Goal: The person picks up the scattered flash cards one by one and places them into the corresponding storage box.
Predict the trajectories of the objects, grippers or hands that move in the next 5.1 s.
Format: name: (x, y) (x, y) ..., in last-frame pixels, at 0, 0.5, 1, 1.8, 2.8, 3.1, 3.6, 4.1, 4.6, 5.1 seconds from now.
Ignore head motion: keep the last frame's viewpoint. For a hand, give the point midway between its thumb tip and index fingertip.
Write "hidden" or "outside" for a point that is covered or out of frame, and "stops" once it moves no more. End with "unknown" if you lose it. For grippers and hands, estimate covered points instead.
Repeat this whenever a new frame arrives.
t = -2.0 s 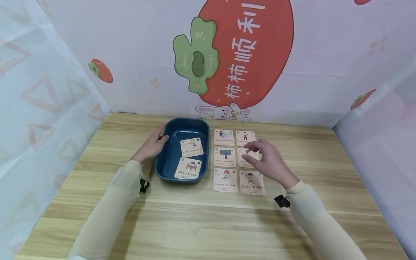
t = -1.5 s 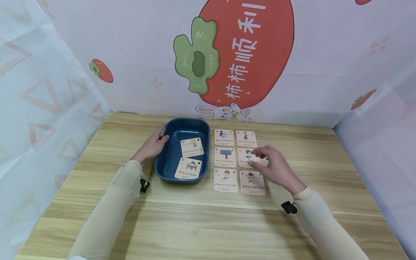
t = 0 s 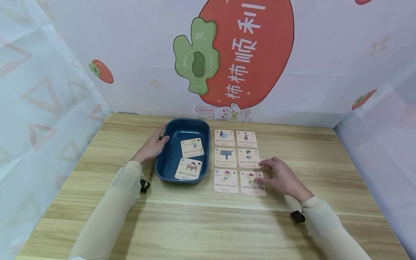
"play tennis" flash card: (253, 183) (253, 183) (254, 183) (255, 182) (255, 178) (255, 175) (254, 174) (251, 164) (245, 157) (239, 151)
right hand: (258, 174) (256, 183) (257, 185) (262, 181) (264, 174) (265, 176) (264, 174) (262, 166) (257, 160) (250, 154)

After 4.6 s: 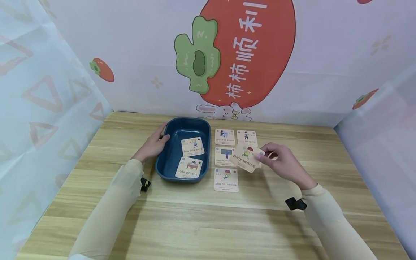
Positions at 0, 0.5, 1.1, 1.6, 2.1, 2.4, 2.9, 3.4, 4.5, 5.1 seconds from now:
"play tennis" flash card: (246, 157) (239, 150) (226, 145) (214, 145) (202, 146) (198, 147) (196, 151) (196, 154) (194, 156) (189, 161)
right hand: (258, 159) (251, 153) (237, 148) (224, 147) (212, 147) (207, 146) (204, 151) (202, 155) (200, 153) (204, 152)

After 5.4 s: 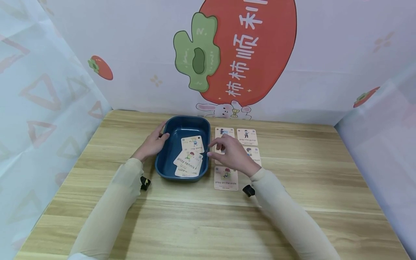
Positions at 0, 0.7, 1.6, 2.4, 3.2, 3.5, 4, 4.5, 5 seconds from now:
"play on the slide" flash card: (226, 178) (226, 178) (226, 178) (226, 178) (229, 177) (231, 176) (231, 174) (230, 174) (229, 165)
right hand: (208, 152) (223, 157) (229, 176) (233, 181) (237, 177) (239, 176) (240, 172) (240, 169) (241, 161)

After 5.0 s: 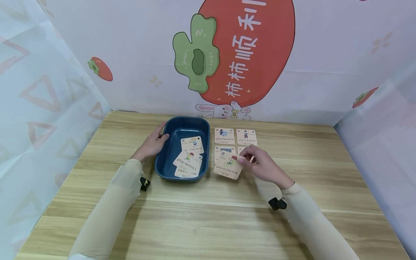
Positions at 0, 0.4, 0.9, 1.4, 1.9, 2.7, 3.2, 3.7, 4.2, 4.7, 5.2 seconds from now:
"play on the slide" flash card: (229, 165) (225, 157) (219, 148) (211, 141) (200, 140) (195, 145) (194, 152) (193, 155) (193, 157) (188, 160) (188, 160)
right hand: (240, 162) (237, 154) (232, 145) (221, 139) (210, 137) (202, 142) (200, 148) (199, 152) (200, 149) (201, 148) (207, 149)

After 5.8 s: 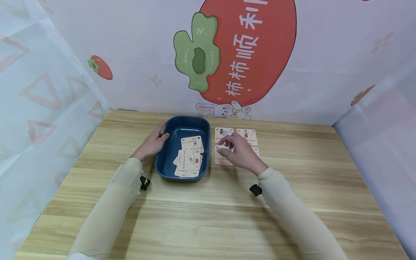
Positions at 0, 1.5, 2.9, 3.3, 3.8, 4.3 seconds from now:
right hand: (218, 148) (243, 151) (254, 157) (255, 158) (260, 157) (262, 157)

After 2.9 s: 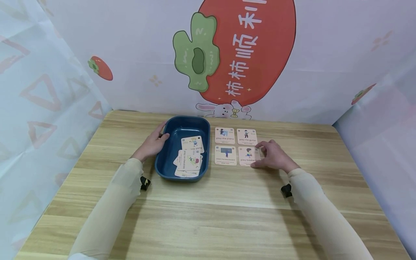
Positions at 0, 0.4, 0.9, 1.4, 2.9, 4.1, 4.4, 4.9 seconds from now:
"play basketball" flash card: (250, 156) (251, 156) (252, 157) (255, 155) (244, 149) (220, 140) (212, 139) (200, 139)
right hand: (255, 157) (255, 157) (260, 157) (262, 157) (256, 147) (229, 138) (222, 137) (210, 136)

